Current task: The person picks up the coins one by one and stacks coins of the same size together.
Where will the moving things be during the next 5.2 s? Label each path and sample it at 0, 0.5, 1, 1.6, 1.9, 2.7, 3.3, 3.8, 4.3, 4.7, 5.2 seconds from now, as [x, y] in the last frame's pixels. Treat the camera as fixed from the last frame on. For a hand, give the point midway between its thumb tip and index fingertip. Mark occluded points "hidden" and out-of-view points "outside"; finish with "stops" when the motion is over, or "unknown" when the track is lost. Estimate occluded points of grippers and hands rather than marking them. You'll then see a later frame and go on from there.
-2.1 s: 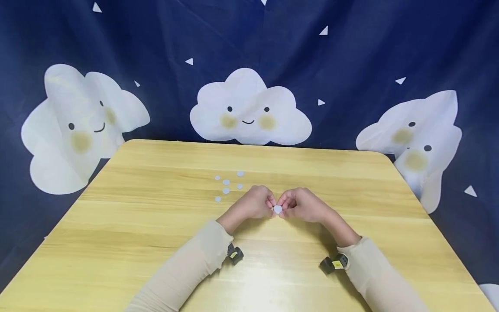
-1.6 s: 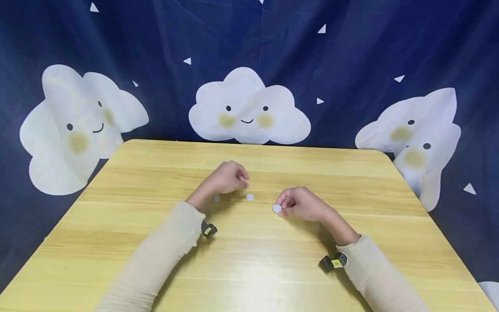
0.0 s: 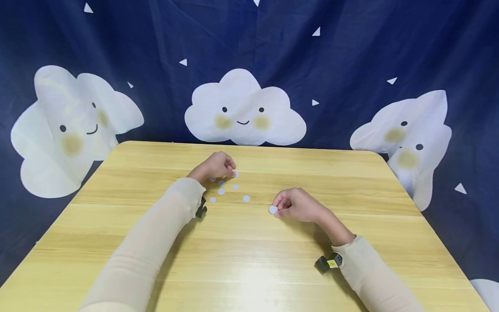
large silver coin: [235, 174] [235, 174] [236, 177] [235, 173] [235, 176] [244, 180] [256, 192] [264, 200] [269, 206] [271, 209] [272, 210]
left hand: [234, 172] [235, 174] [235, 178] [231, 171] [231, 174] [241, 177] [253, 190] [262, 199] [266, 204] [267, 207] [267, 210]

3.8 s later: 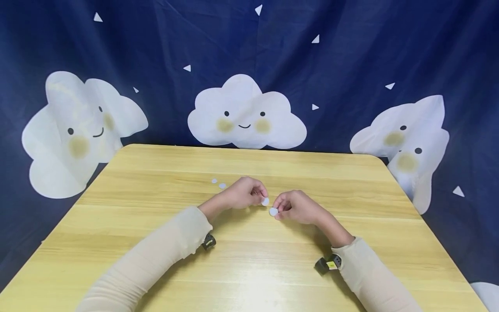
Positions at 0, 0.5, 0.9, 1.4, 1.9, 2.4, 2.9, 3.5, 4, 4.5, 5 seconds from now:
large silver coin: [265, 201] [269, 208] [271, 210] stops
left hand: [263, 201] [266, 206] [268, 208] [268, 212] [268, 211] [267, 215] [268, 215] [269, 215] [269, 215] [266, 210] [247, 191]

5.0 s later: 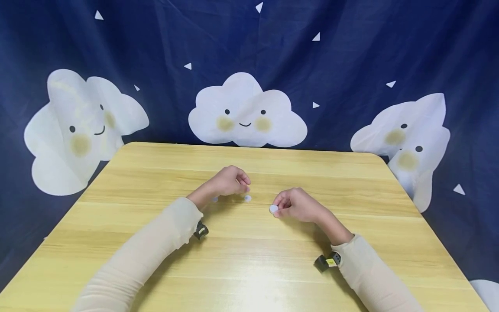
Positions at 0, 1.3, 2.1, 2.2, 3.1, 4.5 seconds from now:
medium silver coin: hidden [223, 190] [212, 194] [211, 195] [207, 204] [240, 210]
left hand: [247, 189] [223, 191] [210, 195] [208, 196] [204, 207] [238, 213]

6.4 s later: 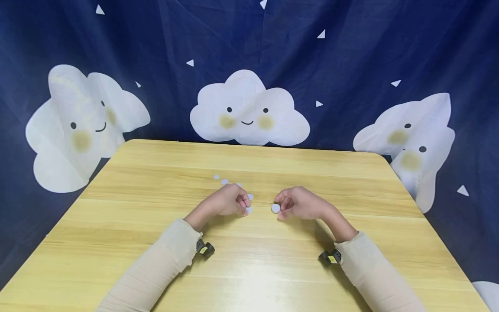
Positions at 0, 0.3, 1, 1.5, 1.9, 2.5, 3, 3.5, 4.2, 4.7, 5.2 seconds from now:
medium silver coin: [250, 197] [250, 197] [250, 197] [250, 197] [249, 195] [253, 194] [257, 194] [259, 194] [254, 201] [252, 205] [250, 207]
right hand: [276, 212] [277, 211] [257, 196] [251, 197] [251, 197] [253, 194] [259, 193] [262, 191] [257, 200] [254, 202] [252, 205]

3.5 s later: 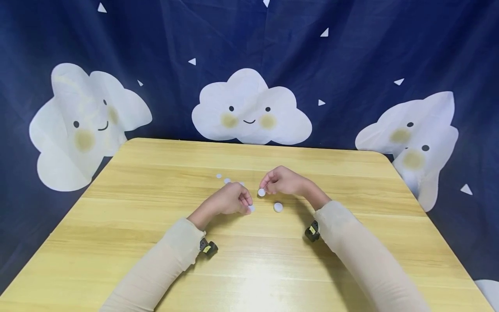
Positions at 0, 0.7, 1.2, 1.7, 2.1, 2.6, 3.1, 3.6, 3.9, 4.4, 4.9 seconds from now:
medium silver coin: [261, 192] [257, 200] [255, 204] [253, 206] stops
left hand: [248, 212] [248, 211] [248, 210] [247, 210] [247, 210] [246, 211] [245, 211] [245, 211] [245, 212] [242, 210] [216, 185]
right hand: [265, 190] [260, 198] [257, 201] [255, 204] [254, 204] [256, 207] [253, 209] stops

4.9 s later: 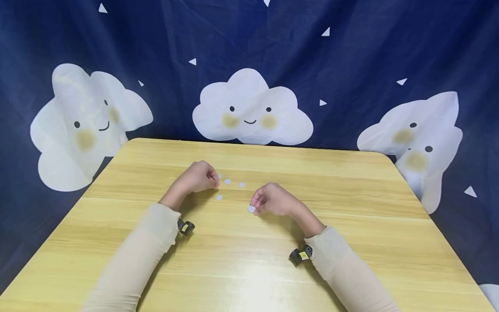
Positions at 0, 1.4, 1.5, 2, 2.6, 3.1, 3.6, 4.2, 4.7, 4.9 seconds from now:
medium silver coin: [228, 182] [227, 182] [227, 182] [227, 181] [224, 185] [228, 188] [235, 194] [242, 202] [247, 206] [248, 206]
left hand: [216, 186] [224, 183] [224, 184] [224, 182] [220, 185] [225, 189] [231, 195] [238, 203] [242, 206] [243, 206]

